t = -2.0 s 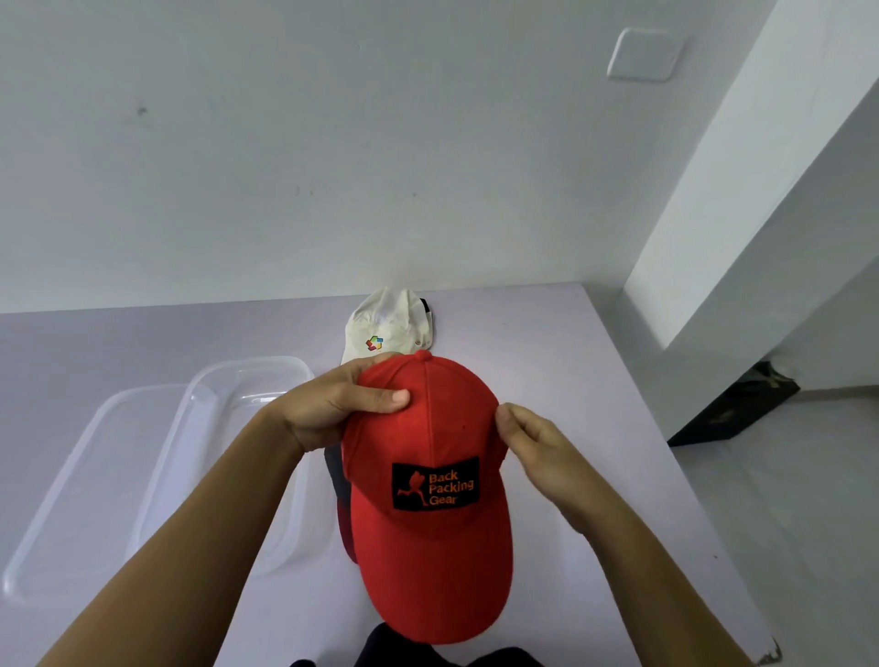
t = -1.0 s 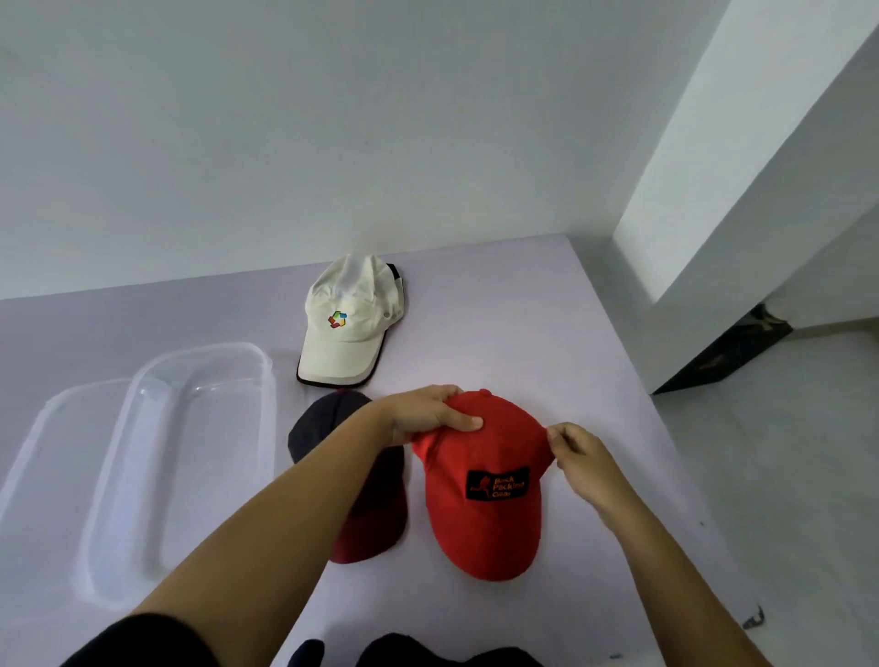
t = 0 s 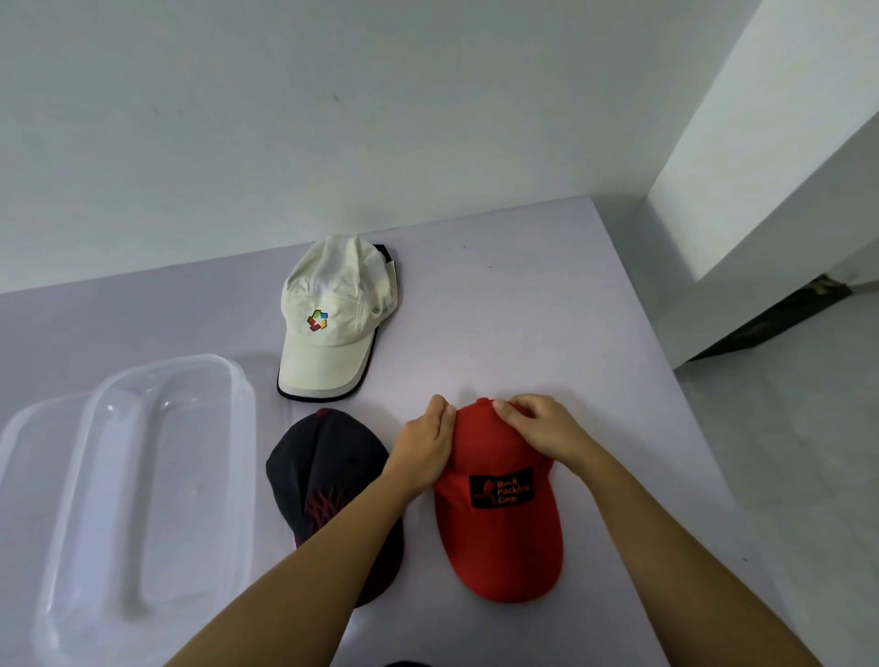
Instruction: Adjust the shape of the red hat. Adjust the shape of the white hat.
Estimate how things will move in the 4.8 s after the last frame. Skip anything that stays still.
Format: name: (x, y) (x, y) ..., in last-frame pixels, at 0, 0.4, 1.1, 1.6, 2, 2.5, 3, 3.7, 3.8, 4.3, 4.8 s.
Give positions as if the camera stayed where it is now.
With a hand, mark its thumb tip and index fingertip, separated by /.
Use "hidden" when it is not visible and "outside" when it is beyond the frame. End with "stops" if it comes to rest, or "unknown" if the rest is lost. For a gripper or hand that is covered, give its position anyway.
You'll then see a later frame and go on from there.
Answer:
red cap with black logo patch: (497, 498) (495, 498) (492, 499) (496, 501) (472, 476) (469, 477) (475, 485) (473, 502) stops
white cap with colorful star logo: (334, 319) (334, 319) (334, 319) (334, 319) (334, 319) (334, 319) (334, 319) (334, 319) (334, 319) (332, 308) (359, 251)
left hand: (453, 403)/(452, 427) (448, 405)/(450, 425) (407, 449)/(418, 443) (464, 458)/(432, 420) (494, 575)/(497, 520) (492, 544)/(481, 496) (429, 482)/(395, 449) (313, 360)/(314, 342) (311, 354)/(297, 342) (317, 350)/(296, 358) (322, 324)/(323, 307)
right hand: (493, 399)/(495, 424) (491, 397)/(481, 411) (530, 424)/(517, 439) (535, 428)/(531, 452) (524, 426)/(522, 451) (483, 400)/(487, 416) (457, 380)/(464, 381) (554, 424)/(568, 401) (549, 436)/(570, 404) (547, 439)/(569, 405) (466, 365)/(492, 289)

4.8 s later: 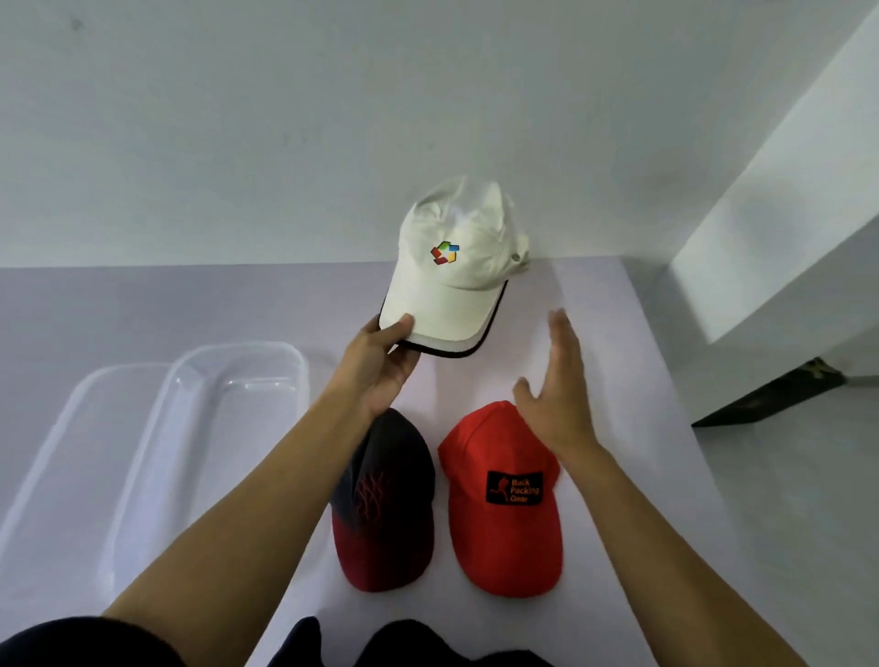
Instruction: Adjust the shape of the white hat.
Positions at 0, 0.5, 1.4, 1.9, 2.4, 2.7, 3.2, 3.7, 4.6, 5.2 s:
white cap with colorful star logo: (450, 268) (465, 301) (407, 349) (405, 353) (420, 367) (420, 372) (447, 393) (406, 430) (429, 456) (429, 505)
left hand: (413, 322)/(414, 308) (398, 407)/(396, 306) (382, 454)/(325, 326) (389, 436)/(358, 345) (389, 488)/(367, 374) (389, 487)/(411, 435) (349, 513)/(322, 370) (300, 369)/(375, 377) (320, 385)/(392, 369) (361, 424)/(376, 385)
right hand: (522, 376)/(553, 314) (499, 384)/(474, 301) (423, 455)/(464, 343) (394, 464)/(426, 356) (419, 464)/(446, 375) (427, 499)/(464, 383) (466, 505)/(456, 437) (493, 548)/(476, 407) (510, 437)/(476, 375) (528, 468)/(495, 397)

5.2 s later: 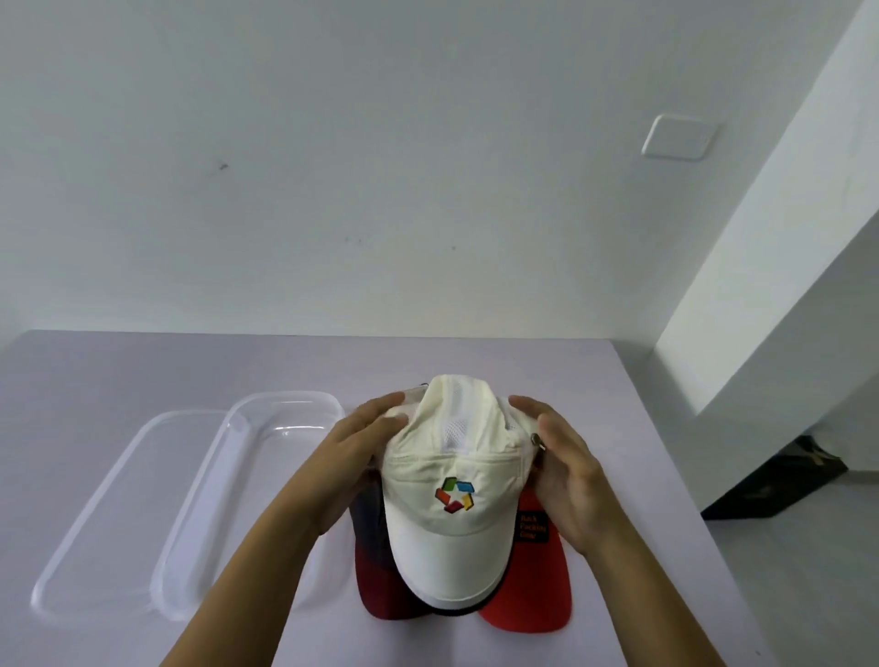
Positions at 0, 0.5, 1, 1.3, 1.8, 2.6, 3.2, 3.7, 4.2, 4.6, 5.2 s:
white cap with colorful star logo: (455, 492) (464, 465) (463, 504) (457, 513) (448, 512) (440, 508) (450, 514) (438, 493) (445, 535) (450, 521) (468, 532)
left hand: (409, 419)/(421, 393) (373, 393)/(374, 364) (426, 437)/(429, 408) (404, 424)/(425, 432) (396, 414)/(421, 408) (418, 427)/(411, 431) (409, 389)/(425, 406) (422, 393)/(401, 429) (442, 415)/(433, 441) (441, 395)/(424, 432) (468, 439)/(425, 463)
right hand: (528, 425)/(505, 399) (572, 429)/(565, 379) (530, 465)/(524, 401) (530, 447)/(510, 414) (513, 442)/(507, 460) (505, 427)/(500, 451) (518, 417)/(495, 419) (495, 421)/(482, 431) (494, 418)/(489, 448) (480, 419)/(506, 462) (490, 411)/(498, 449)

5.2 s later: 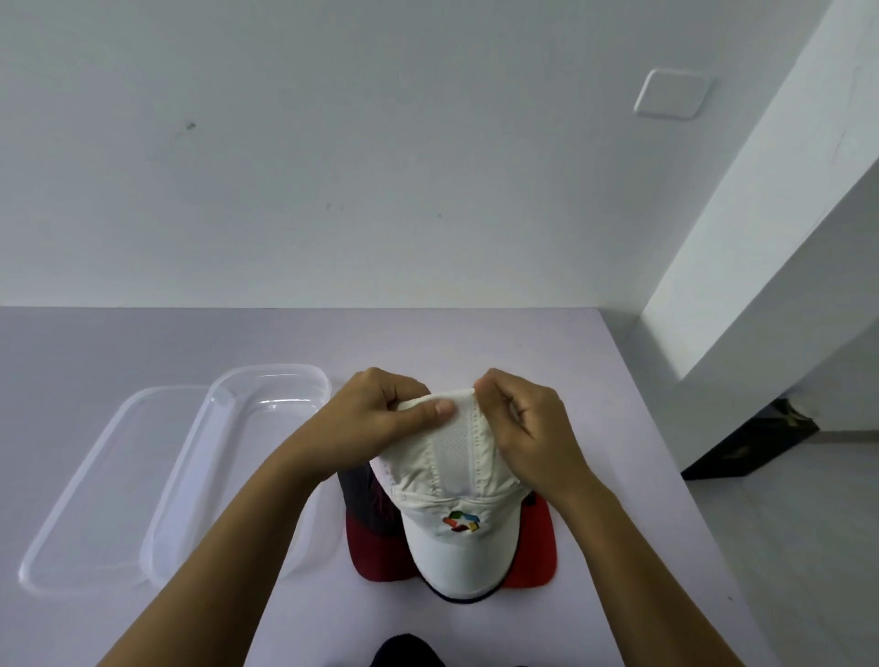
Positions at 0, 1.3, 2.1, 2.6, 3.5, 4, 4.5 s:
white cap with colorful star logo: (456, 495) (455, 438) (434, 350) (437, 368) (433, 380) (440, 384) (439, 394)
left hand: (455, 404)/(412, 430) (355, 318)/(387, 341) (419, 342)/(391, 338) (422, 336)/(415, 327) (425, 334)/(427, 333) (427, 339)/(413, 354) (411, 343)/(410, 339)
right hand: (478, 376)/(486, 414) (501, 398)/(470, 399) (447, 365)/(461, 335) (448, 391)/(468, 348) (445, 352)/(446, 353) (448, 345)/(461, 356) (457, 363)/(461, 357)

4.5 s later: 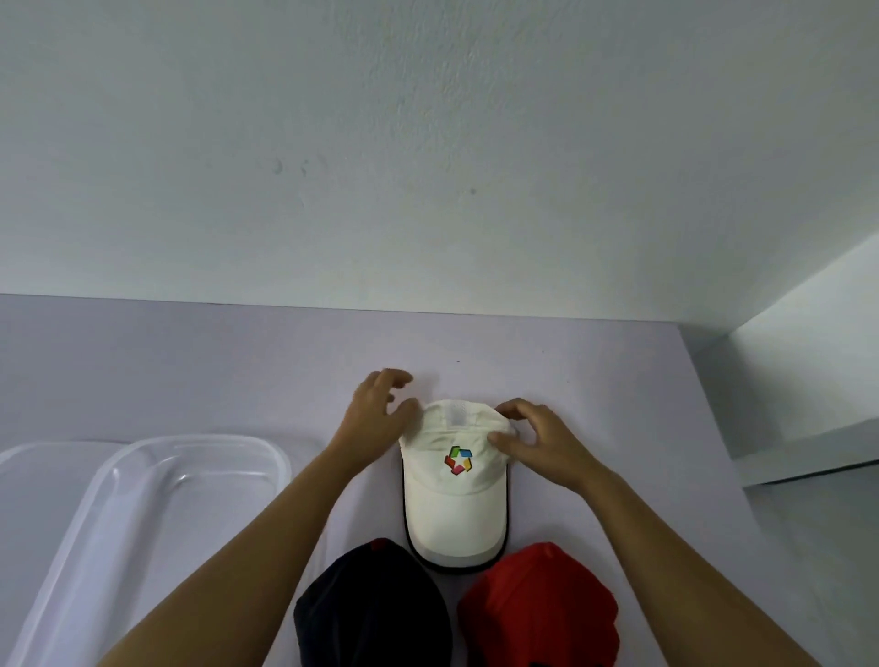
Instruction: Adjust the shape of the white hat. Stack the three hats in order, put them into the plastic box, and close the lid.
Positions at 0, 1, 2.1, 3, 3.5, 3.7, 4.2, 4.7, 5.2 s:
red cap with black logo patch: (541, 622) (541, 622) (541, 622) (541, 622) (541, 622) (541, 622) (541, 622) (541, 622) (518, 666)
white cap with colorful star logo: (456, 479) (451, 460) (452, 453) stops
navy cap with maroon brim: (375, 616) (375, 616) outside outside outside outside outside outside outside
left hand: (416, 402)/(415, 386) (412, 385)/(410, 400) outside/(346, 622) outside outside outside/(126, 666) (117, 636)/(144, 527) (393, 613)/(403, 549) outside/(519, 653)
right hand: (487, 442)/(491, 421) (491, 399)/(490, 410) (361, 656)/(379, 599) outside/(261, 630) outside/(261, 666) outside outside (574, 633)/(616, 596) outside/(564, 631)

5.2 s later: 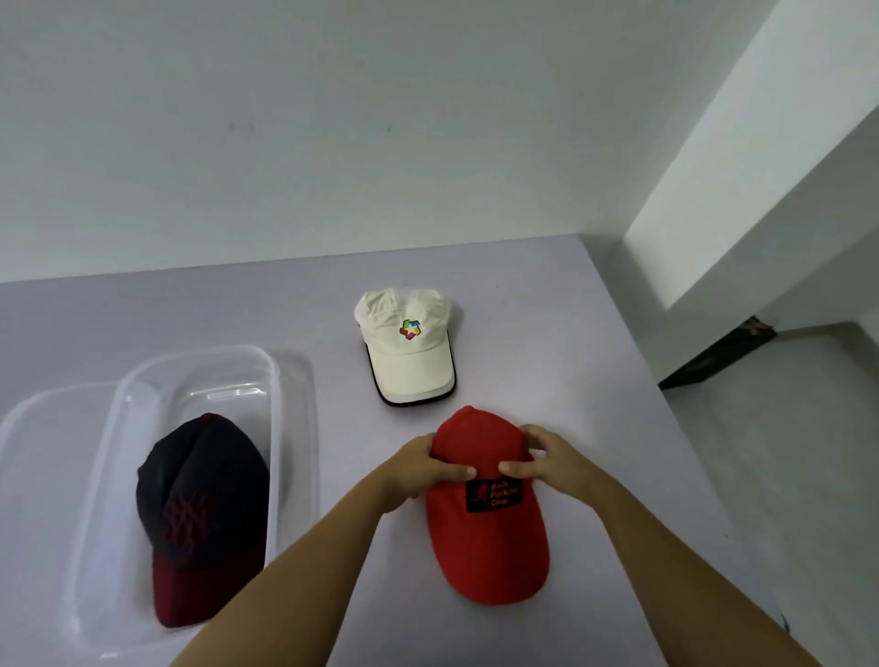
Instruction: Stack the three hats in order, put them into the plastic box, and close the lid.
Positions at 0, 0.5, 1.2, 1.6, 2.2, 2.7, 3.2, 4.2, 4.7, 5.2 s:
red cap with black logo patch: (486, 503) (416, 518) outside (82, 351) (139, 414) (150, 406) (155, 400) stops
white cap with colorful star logo: (408, 344) (408, 344) (408, 344) (408, 344) (408, 344) (408, 344) (408, 344) (408, 344) (403, 346) (378, 365)
navy cap with maroon brim: (203, 516) (203, 516) (203, 516) (177, 522) (170, 524) (197, 521) (213, 521) (239, 531) stops
left hand: (479, 475)/(470, 451) (398, 494)/(419, 450) outside (88, 370)/(108, 356) (147, 445)/(169, 449) (144, 404)/(164, 410) (165, 454)/(161, 402) (222, 349)/(221, 316) (332, 340)/(321, 312) (355, 339)/(342, 324)
right hand: (493, 468)/(502, 436) (422, 478)/(417, 433) (148, 487)/(228, 394) (152, 515)/(187, 417) (126, 531)/(187, 424) (147, 489)/(245, 389) (165, 484)/(235, 410) (361, 373)/(393, 370) (419, 372)/(429, 383) (402, 393)/(401, 391)

